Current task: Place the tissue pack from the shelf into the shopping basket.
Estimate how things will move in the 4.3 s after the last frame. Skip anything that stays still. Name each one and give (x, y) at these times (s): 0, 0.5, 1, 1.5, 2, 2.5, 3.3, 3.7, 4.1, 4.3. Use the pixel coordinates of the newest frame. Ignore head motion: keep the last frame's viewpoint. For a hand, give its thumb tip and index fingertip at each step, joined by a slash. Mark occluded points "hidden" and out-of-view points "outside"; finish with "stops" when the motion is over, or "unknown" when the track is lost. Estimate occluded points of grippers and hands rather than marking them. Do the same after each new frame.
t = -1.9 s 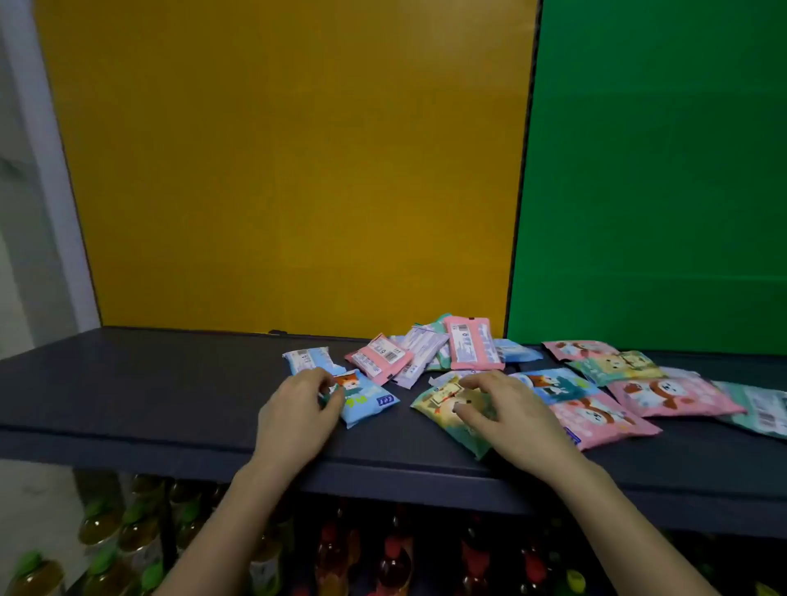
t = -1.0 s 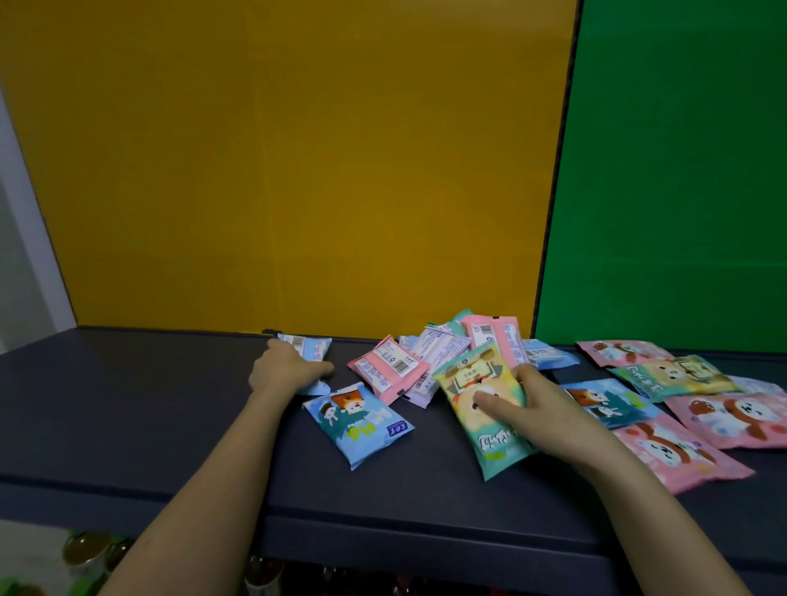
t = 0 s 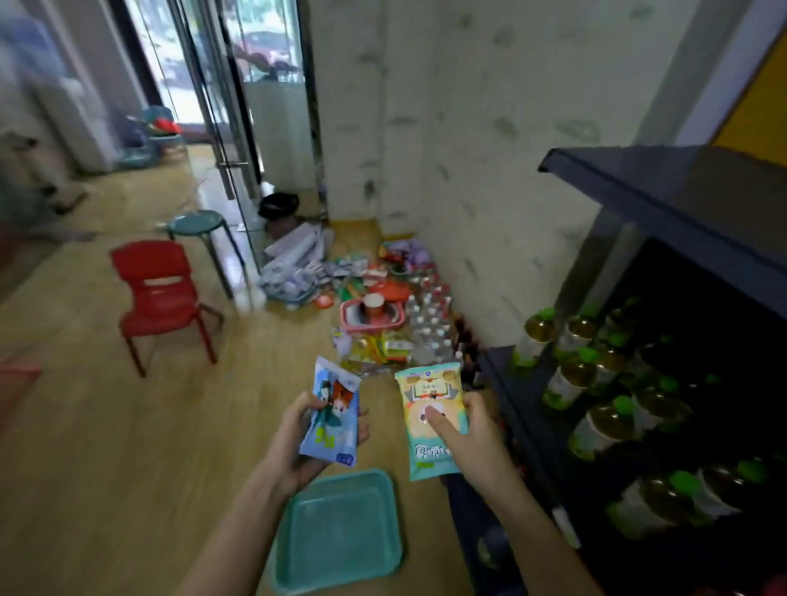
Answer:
blue cartoon tissue pack: (333, 412) (260, 493) (288, 526) (296, 523) stops
green and yellow bear tissue pack: (433, 418) (323, 485) (326, 520) stops
left hand: (342, 413)/(360, 401) (269, 491)/(274, 483) (292, 530)/(290, 524) (295, 527)/(292, 521) (288, 496)/(289, 496) (338, 358)/(335, 354) outside outside outside outside
right hand: (424, 409)/(439, 408) (315, 489)/(326, 476) (322, 524)/(329, 514) (323, 522)/(329, 515) (329, 493)/(333, 482) (381, 366)/(383, 359) unknown

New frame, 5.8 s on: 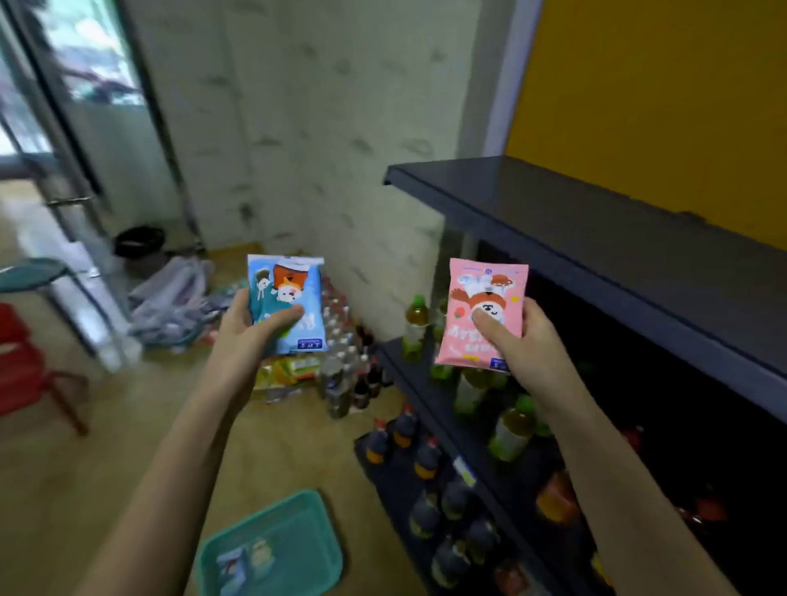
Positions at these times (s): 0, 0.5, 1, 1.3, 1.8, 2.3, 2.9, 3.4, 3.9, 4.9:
blue cartoon tissue pack: (287, 305) (48, 461) (176, 553) (203, 577) (219, 578) (209, 572) stops
pink bear tissue pack: (483, 313) (215, 401) (245, 512) (250, 550) (250, 562) stops
left hand: (301, 307)/(290, 287) (57, 464)/(57, 452) (177, 560)/(176, 552) (205, 580)/(200, 577) (218, 583)/(210, 578) (196, 533)/(195, 530) (185, 324)/(188, 324) (397, 365)/(401, 356) outside outside
right hand: (474, 309)/(485, 299) (210, 407)/(215, 397) (243, 515)/(245, 510) (252, 552)/(252, 546) (251, 566)/(258, 559) (259, 514)/(261, 510) (335, 345)/(342, 337) outside unknown

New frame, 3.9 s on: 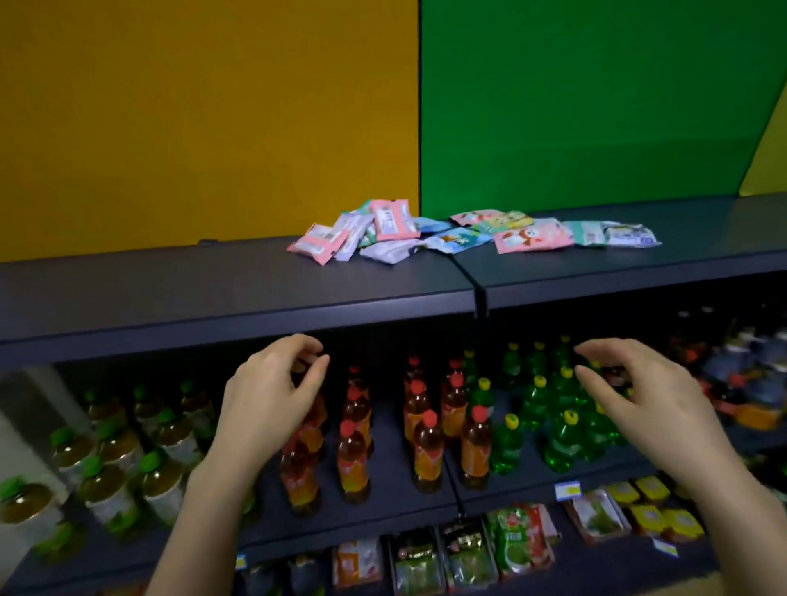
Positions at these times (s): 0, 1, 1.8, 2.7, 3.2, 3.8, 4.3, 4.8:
pink bear tissue pack: (318, 242) (323, 222) (269, 229) hidden outside outside outside outside
pink bear tissue pack: (393, 220) (387, 206) (394, 194) outside outside outside outside outside
left hand: (325, 353)/(323, 344) (346, 214)/(303, 227) (276, 234)/(278, 223) unknown
right hand: (575, 371)/(573, 354) (372, 210)/(398, 199) (392, 190)/(376, 191) outside outside outside outside outside

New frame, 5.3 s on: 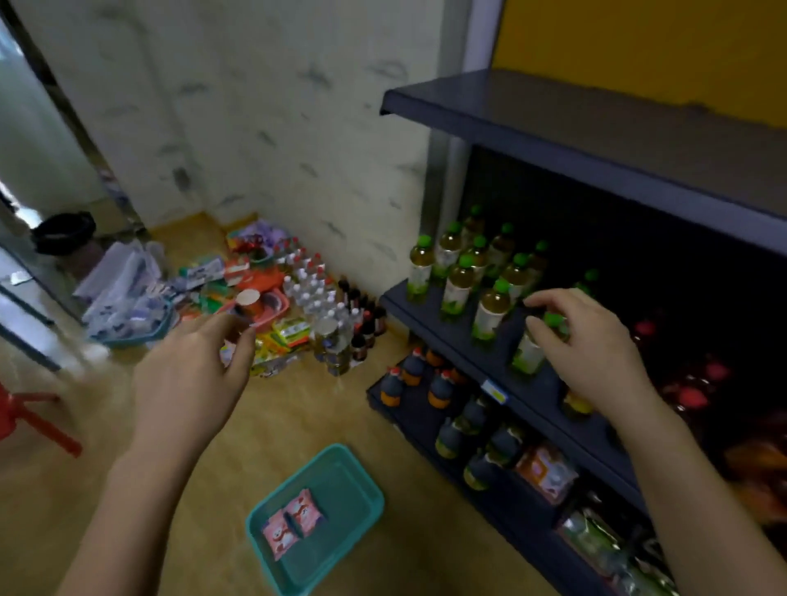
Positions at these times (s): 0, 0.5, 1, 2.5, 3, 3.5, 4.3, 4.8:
lavender cartoon tissue pack: outside outside outside outside outside (265, 507) (262, 521) (278, 525)
green and yellow bear tissue pack: outside outside outside outside outside (386, 404) (298, 495) (303, 508)
left hand: (255, 331)/(245, 333) (685, 341)/(662, 335) outside outside (758, 213)/(764, 205) (257, 460)/(244, 450) (262, 516)/(259, 512) (277, 526)/(269, 527)
right hand: (529, 313)/(523, 300) outside outside outside outside (379, 404)/(370, 396) (303, 487)/(300, 489) (305, 501)/(309, 498)

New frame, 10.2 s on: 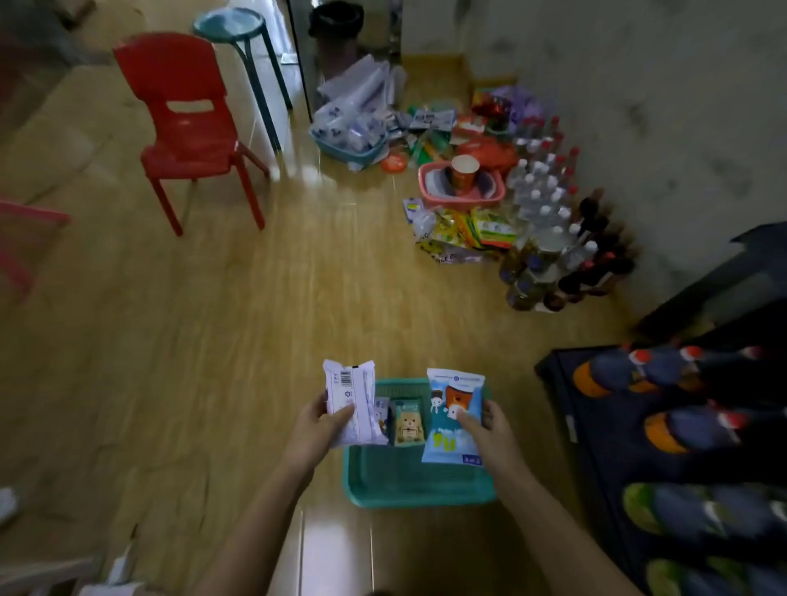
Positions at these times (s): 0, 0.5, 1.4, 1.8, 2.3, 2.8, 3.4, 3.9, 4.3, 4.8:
lavender cartoon tissue pack: (354, 402) (372, 420) (387, 425) (387, 425) (387, 425) hidden hidden hidden hidden hidden
blue cartoon tissue pack: (454, 417) (412, 422) (411, 427) (411, 427) (411, 427) hidden hidden hidden hidden hidden
left hand: (349, 406)/(351, 392) (369, 421)/(365, 417) (350, 374)/(351, 368) outside unknown
right hand: (455, 412)/(459, 403) (413, 417)/(422, 411) (491, 382)/(489, 377) unknown

